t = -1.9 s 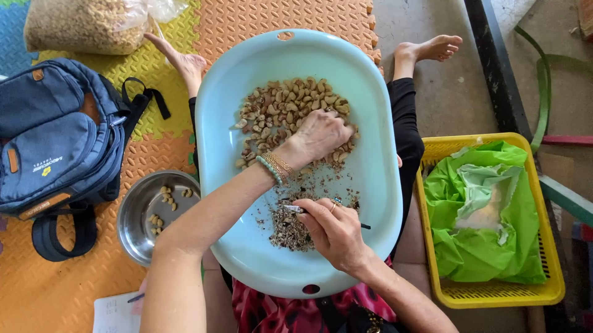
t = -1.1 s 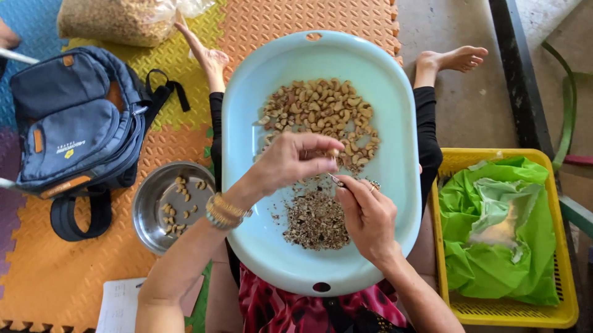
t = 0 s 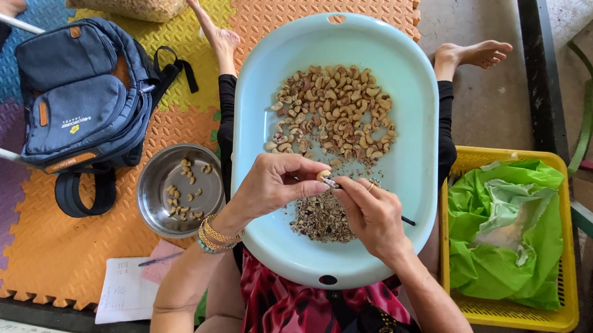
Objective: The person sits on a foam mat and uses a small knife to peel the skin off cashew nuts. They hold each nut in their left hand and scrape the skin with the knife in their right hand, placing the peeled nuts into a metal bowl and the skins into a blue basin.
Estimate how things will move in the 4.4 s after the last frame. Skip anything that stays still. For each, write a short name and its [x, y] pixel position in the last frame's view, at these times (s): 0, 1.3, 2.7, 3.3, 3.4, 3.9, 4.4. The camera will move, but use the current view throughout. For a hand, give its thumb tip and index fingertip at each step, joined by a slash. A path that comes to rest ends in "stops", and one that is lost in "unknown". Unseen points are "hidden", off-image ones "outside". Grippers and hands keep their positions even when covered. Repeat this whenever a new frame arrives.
cashew nut: [323, 175] [317, 179] [317, 185] [316, 186] [314, 184] [326, 190] [324, 193]
left hand: [324, 190]/[325, 169] [309, 182]/[315, 169] [309, 179]/[318, 169] [309, 180]/[319, 170] [306, 179]/[318, 169] [318, 189]/[322, 181] [322, 205]/[327, 184]
right hand: [341, 187]/[332, 180] [336, 195]/[326, 187] [341, 189]/[332, 183] [344, 191]/[327, 192] [344, 192]/[331, 189] [335, 189]/[332, 183] [331, 191]/[335, 189]

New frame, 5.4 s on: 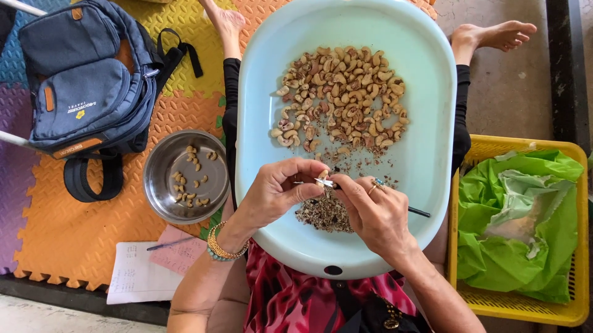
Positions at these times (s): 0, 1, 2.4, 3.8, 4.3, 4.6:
left hand: [319, 190]/[323, 170] [311, 186]/[322, 174] [313, 185]/[320, 164] [310, 183]/[316, 169] stops
right hand: [342, 187]/[334, 177] [350, 184]/[334, 174] [343, 184]/[337, 169] [343, 185]/[335, 175] [345, 183]/[337, 173] [352, 181]/[344, 168]

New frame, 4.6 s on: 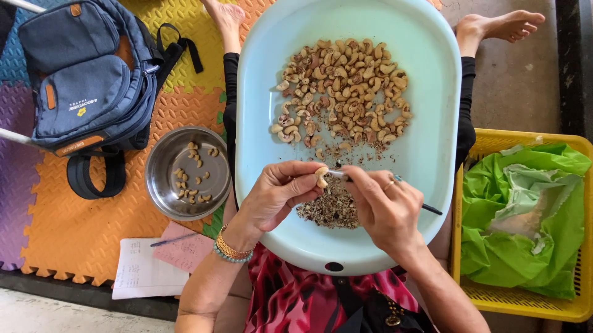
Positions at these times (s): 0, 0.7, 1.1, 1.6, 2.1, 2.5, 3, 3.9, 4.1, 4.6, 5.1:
small black-handled knife: [346, 176] [334, 186] [334, 181] [340, 175] [334, 181] [334, 180] [342, 177] [340, 173] [339, 179] [333, 184] [331, 182]
left hand: [311, 178]/[318, 165] [311, 176]/[320, 165] [312, 174]/[320, 163] [321, 187]/[324, 165] [316, 186]/[314, 162] [318, 188]/[316, 167] [312, 182]/[316, 165] [317, 190]/[318, 169] [316, 184]/[316, 165] stops
right hand: [353, 178]/[345, 164] [343, 186]/[333, 181] [342, 184]/[334, 172] [345, 177]/[337, 168] [341, 184]/[334, 173] [342, 183]/[336, 172] [346, 179]/[338, 172] [348, 178]/[341, 165] [343, 182]/[337, 172] [339, 187]/[332, 178] [339, 186]/[332, 176]

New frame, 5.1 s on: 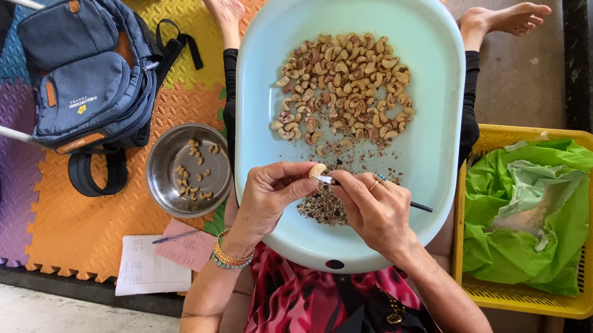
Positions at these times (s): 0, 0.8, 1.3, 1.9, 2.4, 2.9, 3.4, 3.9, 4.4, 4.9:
small black-handled knife: [333, 180] [397, 168] [397, 166] [388, 168] [359, 172] [346, 175] [342, 179] stops
cashew nut: [317, 170] [198, 163] hidden hidden hidden hidden hidden hidden hidden hidden
cashew nut: hidden hidden hidden [299, 116] [325, 156] [332, 168] [331, 167] [329, 169] stops
left hand: [313, 184]/[313, 164] [198, 166]/[198, 160] [223, 147]/[223, 142] [281, 128]/[290, 125] [317, 162]/[327, 148] [326, 184]/[333, 159] [330, 183]/[336, 159] [329, 184]/[334, 159] stops
right hand: [340, 184]/[334, 174] [396, 171]/[382, 161] [397, 170]/[382, 161] [388, 170]/[374, 163] [362, 175]/[352, 168] [349, 177]/[340, 173] stops

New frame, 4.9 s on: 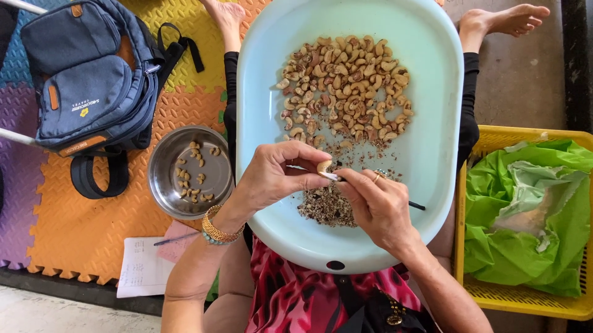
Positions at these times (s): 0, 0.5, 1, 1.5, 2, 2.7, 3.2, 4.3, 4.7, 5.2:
left hand: [327, 184]/[327, 158] [326, 187]/[324, 159] [323, 192]/[323, 166] [320, 192]/[323, 165] [320, 193]/[323, 169] [317, 187]/[322, 164] stops

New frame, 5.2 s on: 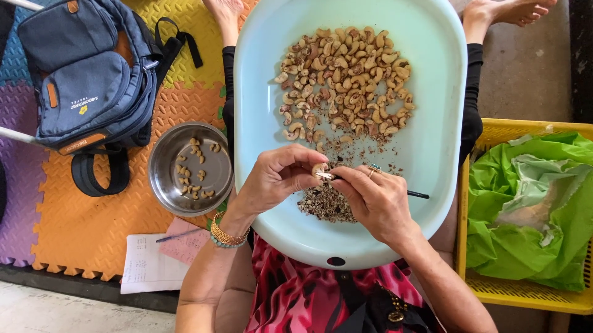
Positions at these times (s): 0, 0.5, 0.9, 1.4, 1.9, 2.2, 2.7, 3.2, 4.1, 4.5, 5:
right hand: [338, 178]/[333, 173] [339, 175]/[334, 169] [345, 177]/[334, 173] [347, 173]/[335, 169] [347, 172]/[333, 173] [345, 177]/[332, 182] [339, 181]/[332, 173] [349, 176]/[340, 166] [341, 178]/[336, 168] [349, 177]/[340, 169] [350, 174]/[337, 172]

